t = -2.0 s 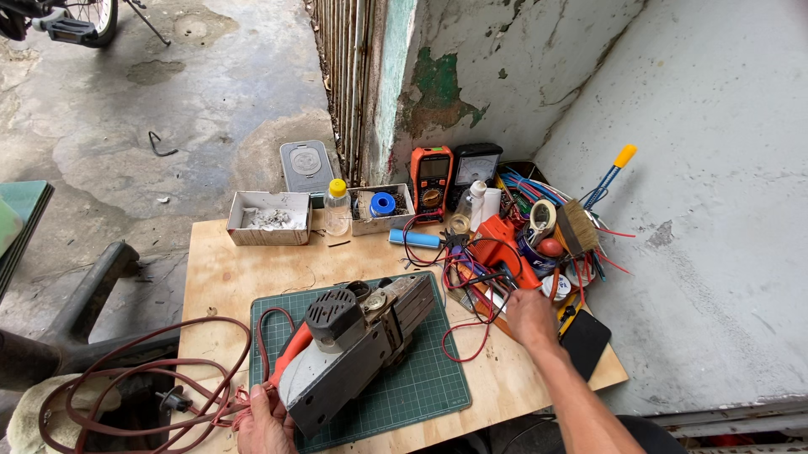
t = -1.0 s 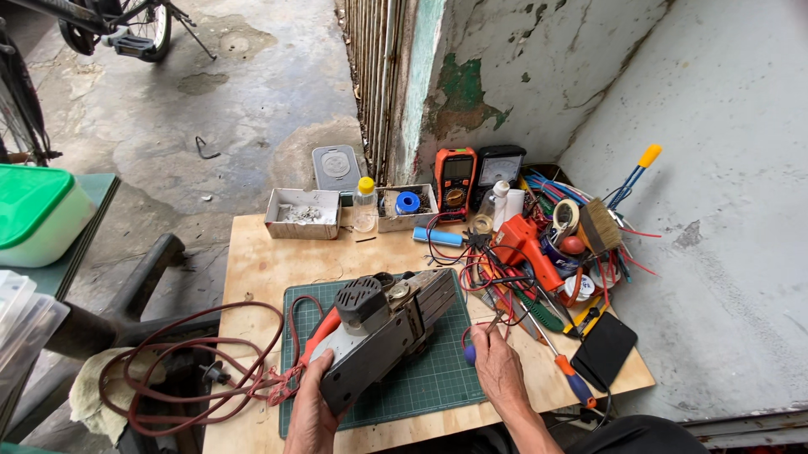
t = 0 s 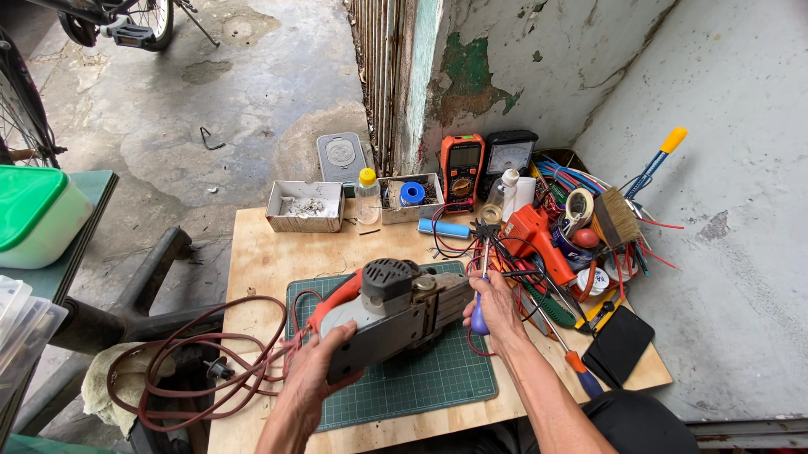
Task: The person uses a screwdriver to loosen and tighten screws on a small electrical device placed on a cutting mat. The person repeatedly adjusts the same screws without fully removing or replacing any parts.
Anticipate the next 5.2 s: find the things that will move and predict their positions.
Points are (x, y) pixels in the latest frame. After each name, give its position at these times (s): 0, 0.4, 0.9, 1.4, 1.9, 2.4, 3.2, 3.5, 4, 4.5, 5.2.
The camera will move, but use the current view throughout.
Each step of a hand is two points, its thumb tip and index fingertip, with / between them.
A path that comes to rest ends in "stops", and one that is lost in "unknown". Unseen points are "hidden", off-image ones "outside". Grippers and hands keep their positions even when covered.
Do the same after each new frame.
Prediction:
gray electric planer with red handle and cord: (389, 315) (384, 313) (383, 328) (361, 319) (345, 312) (339, 311) (382, 327) (384, 325) (377, 322) stops
blue-handled screwdriver: (482, 293) (476, 290) (473, 307) (463, 303) (442, 287) (457, 283) (474, 289) (468, 299) (419, 388) (385, 414) (381, 415)
left hand: (350, 324)/(349, 336) (332, 317)/(337, 318) (329, 331)/(336, 341) (259, 277)/(286, 327) (241, 275)/(266, 320) (240, 283)/(252, 330) (327, 343)/(344, 358) (334, 344)/(336, 347) (323, 356)/(331, 353) (319, 355)/(342, 351) (321, 344)/(339, 348)
right hand: (473, 282)/(470, 277) (467, 283)/(464, 274) (466, 291)/(469, 285) (446, 298)/(449, 311) (418, 289)/(439, 301) (439, 284)/(438, 284) (463, 278)/(461, 285) (457, 284)/(454, 286) (417, 399)/(412, 388) (385, 428)/(372, 403) (382, 428)/(371, 404)

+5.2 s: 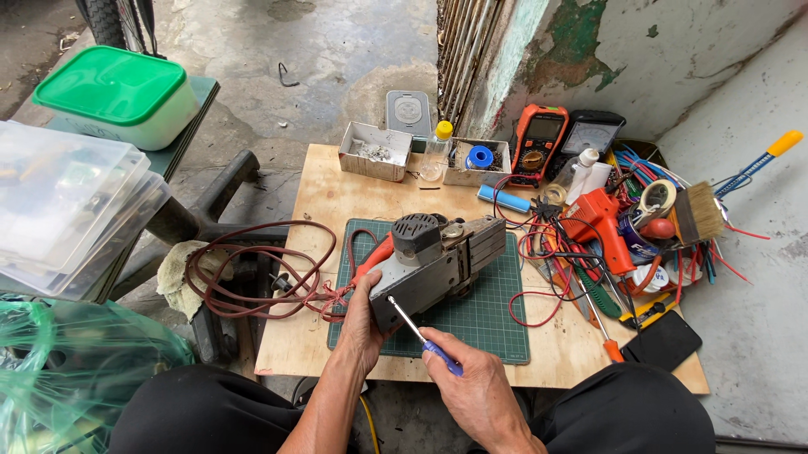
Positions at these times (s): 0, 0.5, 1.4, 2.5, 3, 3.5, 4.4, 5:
gray electric planer with red handle and cord: (429, 267) (426, 268) (428, 272) (430, 261) (429, 251) (429, 247) (430, 241) (426, 232)
blue-handled screwdriver: (427, 343) (420, 349) (436, 356) (453, 337) (451, 310) (476, 313) (474, 300) (467, 289)
left hand: (377, 273)/(389, 282) (374, 261)/(379, 269) (372, 267)/(382, 270) (370, 268)/(377, 274) (371, 269)/(380, 266) (384, 263)/(394, 266) (377, 259)/(388, 260) (378, 286)/(395, 289)
right hand: (427, 353)/(418, 333) (427, 364)/(415, 332) (423, 337)/(407, 347) (444, 320)/(442, 337) (444, 306)/(467, 325) (466, 300)/(468, 318) (454, 285)/(467, 307) (470, 283)/(481, 305)

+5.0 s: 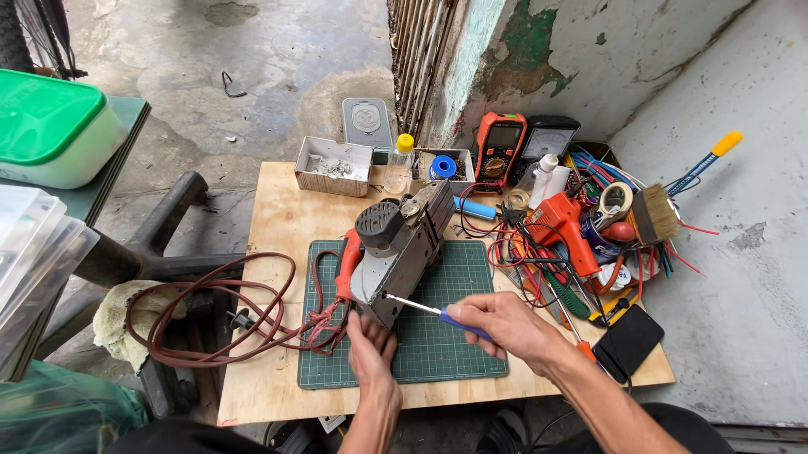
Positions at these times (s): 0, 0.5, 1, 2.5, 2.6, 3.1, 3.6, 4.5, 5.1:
gray electric planer with red handle and cord: (396, 250) (398, 248) (398, 248) (398, 225) stops
blue-handled screwdriver: (444, 317) (523, 345) (520, 349) (451, 302) (450, 302) (451, 305) (439, 302) (442, 300) (445, 304)
left hand: (350, 317)/(369, 315) (334, 361)/(296, 350) (313, 364)/(297, 361) (375, 250)/(376, 258) (374, 249)/(373, 256) (378, 251)/(381, 261) (374, 247)/(391, 260) (367, 255)/(396, 271) (426, 286)/(433, 292)
right hand: (447, 310)/(460, 332) (513, 354)/(516, 362) (506, 357)/(506, 357) (452, 301)/(452, 312) (451, 302)/(451, 314) (454, 300)/(447, 313) (437, 296)/(443, 321) (433, 307)/(439, 306) (464, 273)/(448, 296)

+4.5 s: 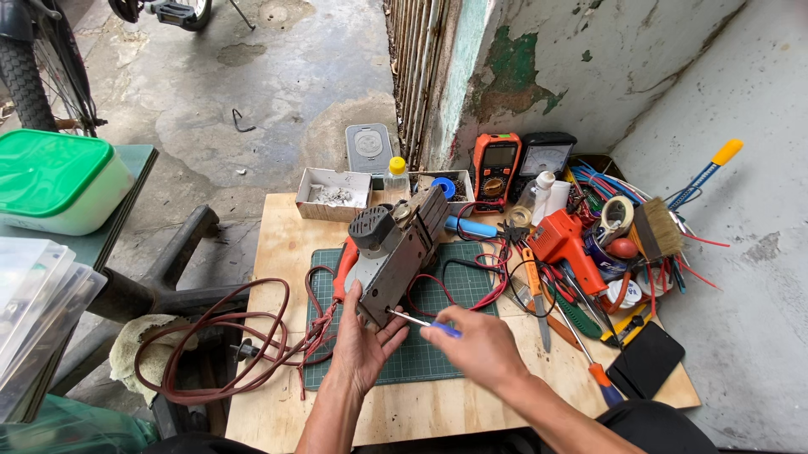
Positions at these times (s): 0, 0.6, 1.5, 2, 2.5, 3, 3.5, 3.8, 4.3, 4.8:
left hand: (356, 284)/(388, 297) (417, 312)/(426, 317) (415, 307)/(425, 307) (416, 302)/(430, 305) (415, 306)/(425, 306) (416, 307)/(422, 304) (416, 307)/(424, 306) (411, 301)/(428, 306) (416, 302)/(427, 306) (417, 303)/(428, 307)
right hand: (425, 333)/(433, 331) (453, 298)/(441, 320) (497, 301)/(485, 324) (461, 330)/(447, 316) (453, 337)/(450, 322) (457, 328)/(462, 307) (463, 328)/(468, 314) (461, 342)/(457, 323) (462, 344)/(446, 326) (462, 345)/(449, 336)

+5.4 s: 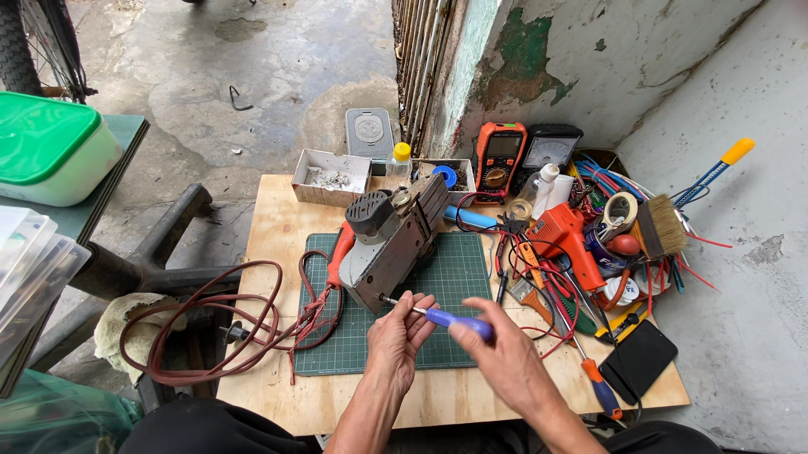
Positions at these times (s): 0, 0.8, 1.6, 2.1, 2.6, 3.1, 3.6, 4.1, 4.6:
left hand: (408, 294)/(419, 295) (411, 294)/(423, 300) (397, 314)/(400, 302) (400, 298)/(407, 295) (411, 297)/(421, 302) (407, 290)/(421, 297) stops
right hand: (456, 326)/(462, 303) (454, 341)/(449, 320) (430, 325)/(428, 345) (435, 329)/(440, 314) (440, 331)/(443, 324) (447, 332)/(453, 318) (458, 336)/(455, 314) (458, 330)/(453, 316) (456, 329)/(452, 311)

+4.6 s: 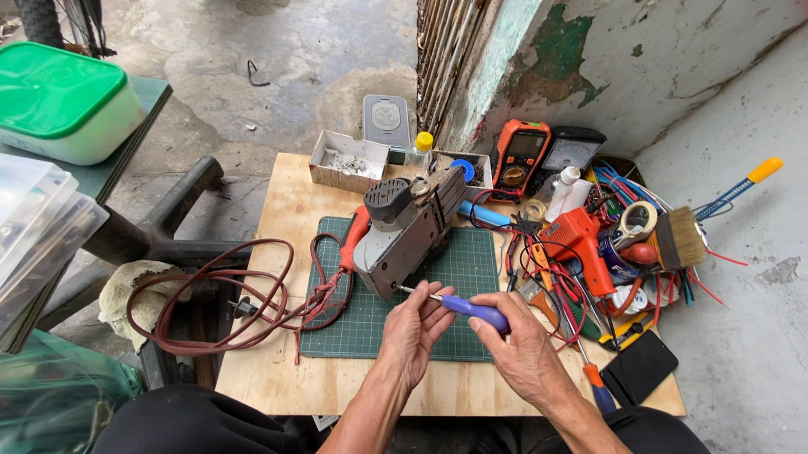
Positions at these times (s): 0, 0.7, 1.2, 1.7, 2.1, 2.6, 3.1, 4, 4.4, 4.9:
blue-handled screwdriver: (454, 304) (457, 309) (462, 306) (449, 290) (448, 288) (446, 287) (442, 289) (438, 300) (443, 299) (444, 296)
left hand: (424, 282)/(442, 286) (427, 289)/(444, 290) (402, 284)/(408, 284) (414, 299)/(414, 305) (368, 306)/(350, 288) (393, 280)/(361, 243) (390, 273)/(360, 240) stops
right hand: (473, 321)/(470, 304) (483, 305)/(470, 306) (489, 329)/(477, 321) (470, 304)/(464, 293) (467, 298)/(462, 291) (448, 286)/(439, 300) (437, 289)/(432, 311) (427, 300)/(425, 319) (434, 293)/(432, 314) (436, 287)/(433, 305)

